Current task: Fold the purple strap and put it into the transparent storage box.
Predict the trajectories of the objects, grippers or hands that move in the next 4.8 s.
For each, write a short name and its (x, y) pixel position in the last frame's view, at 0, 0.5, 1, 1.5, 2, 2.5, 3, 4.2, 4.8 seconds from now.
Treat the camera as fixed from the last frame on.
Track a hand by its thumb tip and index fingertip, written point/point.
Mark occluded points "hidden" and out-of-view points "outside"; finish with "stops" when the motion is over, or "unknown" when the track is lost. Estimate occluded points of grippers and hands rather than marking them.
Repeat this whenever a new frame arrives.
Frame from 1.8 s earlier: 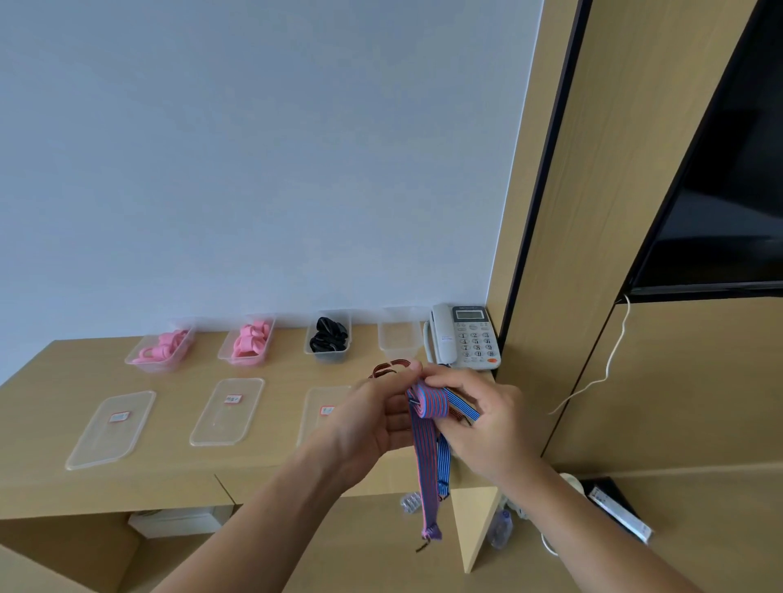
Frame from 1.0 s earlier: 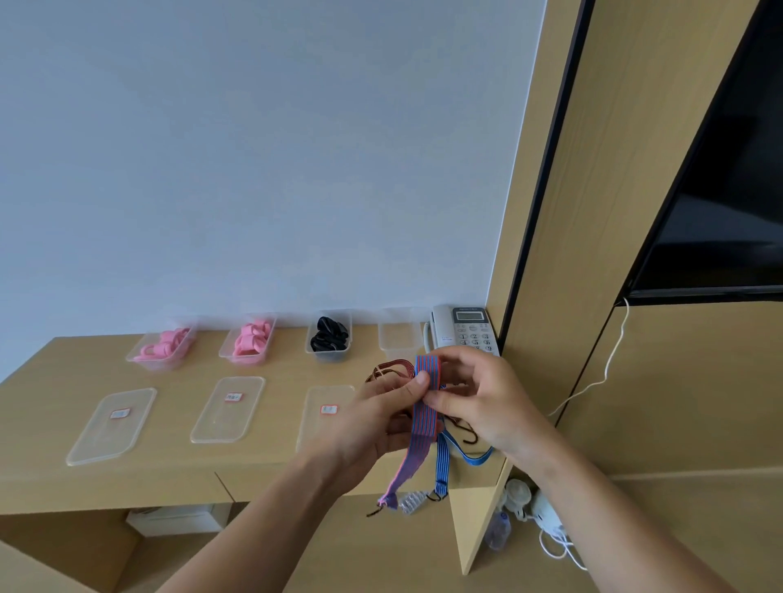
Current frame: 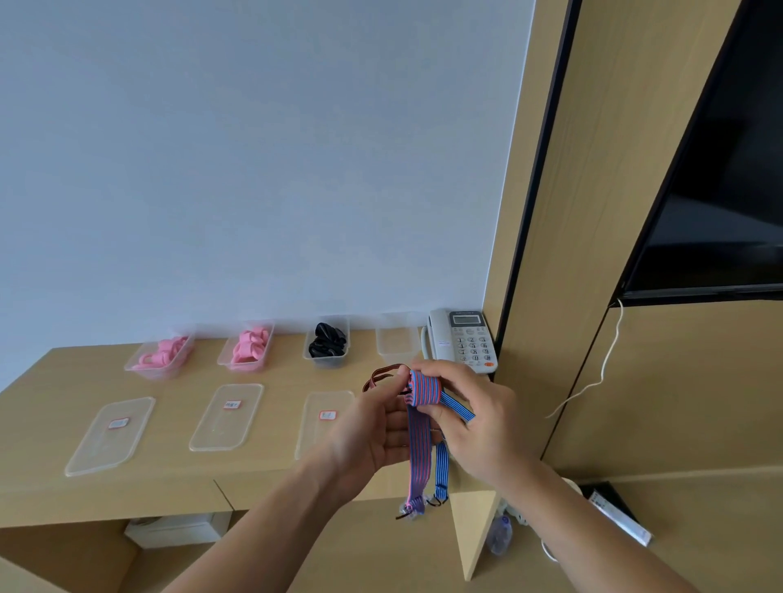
purple striped strap: (422, 410) (409, 415) (413, 411) (423, 406) (418, 415) (415, 418) (421, 399) (428, 375) (417, 388)
left hand: (410, 366)/(439, 401) (404, 374)/(419, 373) (415, 389)/(417, 382) (414, 373)/(439, 428) (410, 374)/(426, 389) (412, 388)/(426, 393) (417, 366)/(430, 407) (416, 409)/(430, 408) (404, 374)/(425, 381)
right hand: (423, 398)/(422, 364) (430, 417)/(414, 406) (411, 416)/(409, 371) (420, 394)/(431, 349) (426, 420)/(418, 391) (412, 409)/(405, 373) (421, 389)/(427, 348) (430, 364)/(441, 323) (436, 399)/(427, 378)

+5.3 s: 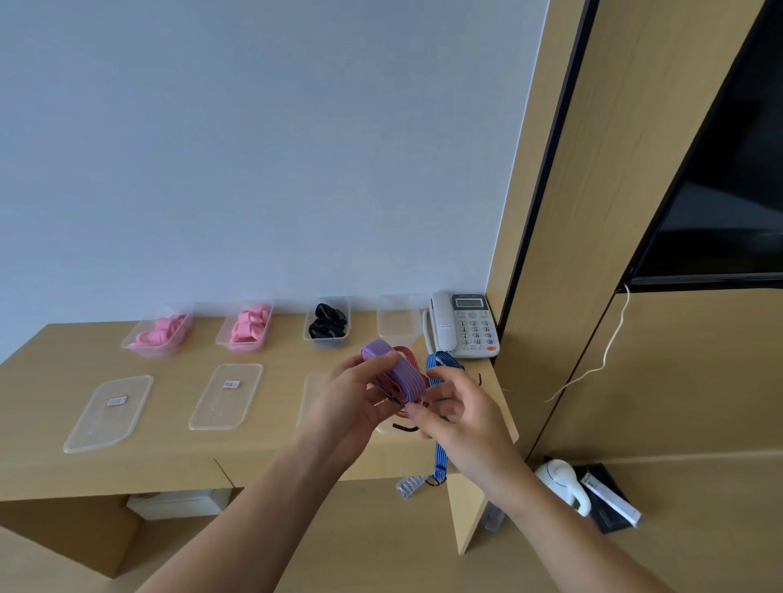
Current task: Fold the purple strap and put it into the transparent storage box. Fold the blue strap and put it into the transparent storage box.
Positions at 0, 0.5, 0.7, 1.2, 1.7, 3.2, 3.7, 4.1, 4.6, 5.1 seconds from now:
purple striped strap: (394, 372) (351, 369) (342, 371) (362, 356) (396, 316) (402, 321) stops
blue striped strap: (443, 373) (443, 373) (443, 373) (443, 373) (443, 373) (443, 373) (444, 375) (444, 378) (471, 374) (477, 364)
left hand: (398, 361)/(401, 361) (337, 355)/(350, 353) (326, 355)/(339, 351) (356, 340)/(357, 319) (393, 301)/(399, 299) (396, 378)/(401, 365) (402, 398)/(404, 386) (402, 401)/(403, 394) (402, 396)/(402, 397) (447, 341)/(472, 374)
right hand: (407, 406)/(418, 376) (380, 390)/(372, 376) (359, 369)/(349, 358) (359, 348)/(366, 329) (393, 302)/(392, 293) (422, 390)/(457, 380) (442, 382)/(449, 388) (447, 391)/(450, 387) (475, 378)/(484, 383) (476, 374)/(476, 368)

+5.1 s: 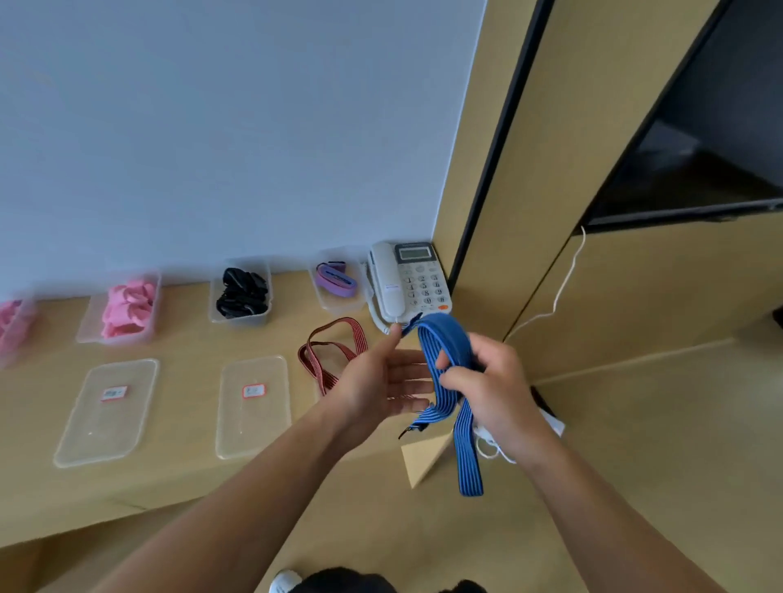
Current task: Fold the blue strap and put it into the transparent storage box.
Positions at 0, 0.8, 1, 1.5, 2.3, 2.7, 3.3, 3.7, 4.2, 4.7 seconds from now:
blue striped strap: (449, 373) (427, 435) (389, 439) (329, 497) (301, 501) (288, 512) outside outside (301, 582) outside
red striped strap: (333, 351) (333, 351) (333, 351) (333, 351) (333, 351) (333, 351) (333, 351) (333, 351) (341, 555) (341, 574)
left hand: (402, 327)/(433, 364) (408, 373)/(428, 374) (364, 388)/(386, 391) (315, 443)/(340, 450) (298, 475)/(315, 473) (259, 465)/(277, 462) outside outside outside outside
right hand: (445, 380)/(444, 373) (475, 403)/(434, 403) (389, 430)/(382, 423) (385, 465)/(379, 446) (350, 434)/(350, 400) (329, 580)/(320, 580) (268, 577)/(262, 586) (352, 570)/(351, 568) (364, 568)/(368, 542) (370, 568)/(371, 563)

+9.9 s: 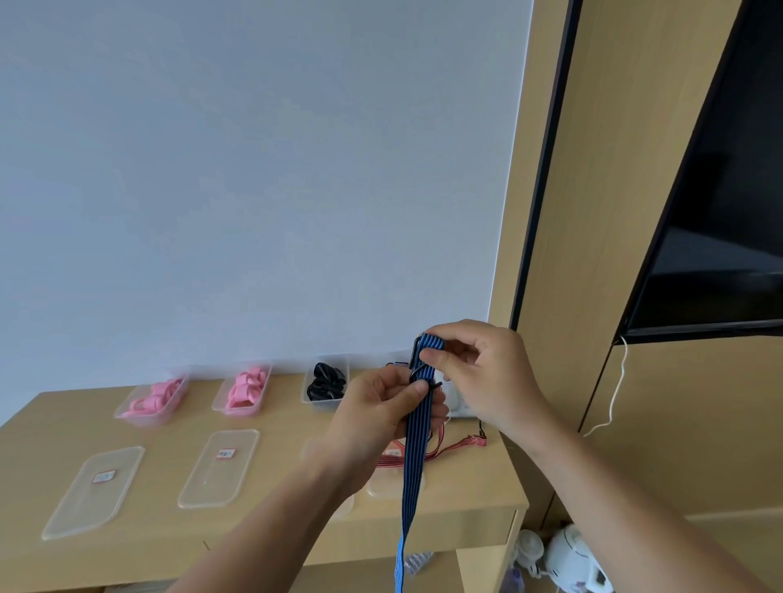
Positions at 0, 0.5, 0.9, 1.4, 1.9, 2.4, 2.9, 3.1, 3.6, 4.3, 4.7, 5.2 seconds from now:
blue striped strap: (420, 403) (413, 411) (409, 403) (409, 408) (412, 400) (418, 411) (416, 438) (412, 435) (410, 434) (412, 416) (409, 421) (407, 420)
left hand: (419, 384)/(429, 389) (402, 372)/(422, 375) (401, 363)/(419, 360) (402, 369)/(402, 351) (405, 380)/(428, 401) (408, 399)/(432, 413) (413, 401)/(428, 410) (405, 400)/(425, 407) (401, 402)/(421, 399) (409, 379)/(428, 417) (400, 370)/(431, 411) (402, 385)/(419, 391)
right hand: (423, 353)/(418, 342) (426, 373)/(423, 359) (416, 392)/(414, 376) (406, 398)/(406, 366) (414, 376)/(417, 356) (420, 387)/(425, 366) (446, 421)/(418, 407) (436, 423)/(410, 407) (412, 415)/(408, 379) (423, 389)/(420, 363) (427, 395)/(420, 373) (432, 417)/(410, 404)

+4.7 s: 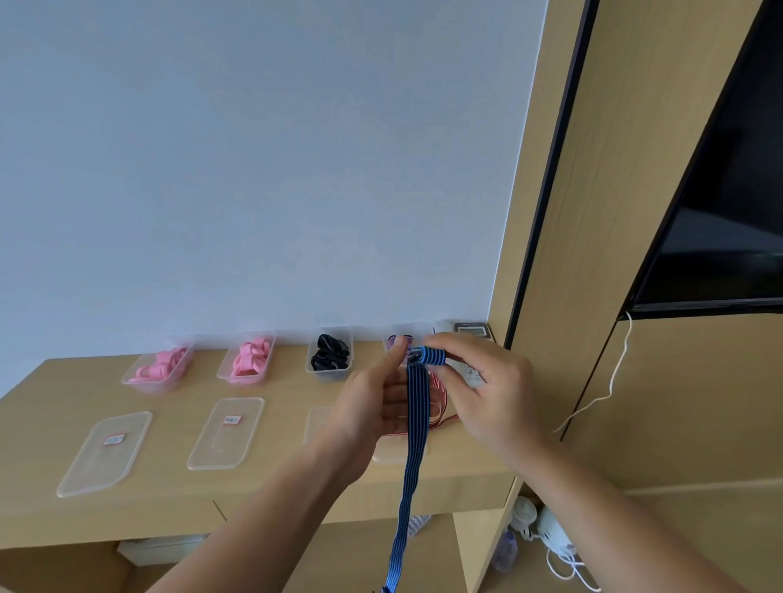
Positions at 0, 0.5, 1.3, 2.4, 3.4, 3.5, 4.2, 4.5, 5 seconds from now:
blue striped strap: (420, 385) (416, 385) (427, 380) (427, 390) (445, 377) (445, 377) (427, 406) (429, 403) (442, 377)
left hand: (411, 335)/(441, 377) (412, 351)/(429, 358) (428, 344)/(448, 376) (421, 353)/(433, 357) (438, 356)/(453, 397) (438, 352)/(453, 406) (427, 371)/(442, 379) (441, 370)/(428, 363) (423, 361)/(447, 407)
right hand: (437, 361)/(432, 338) (441, 383)/(420, 369) (431, 365)/(425, 337) (454, 378)/(430, 368) (447, 360)/(443, 332) (449, 362)/(447, 328) (432, 396)/(440, 382) (428, 394)/(424, 364) (439, 369)/(451, 339)

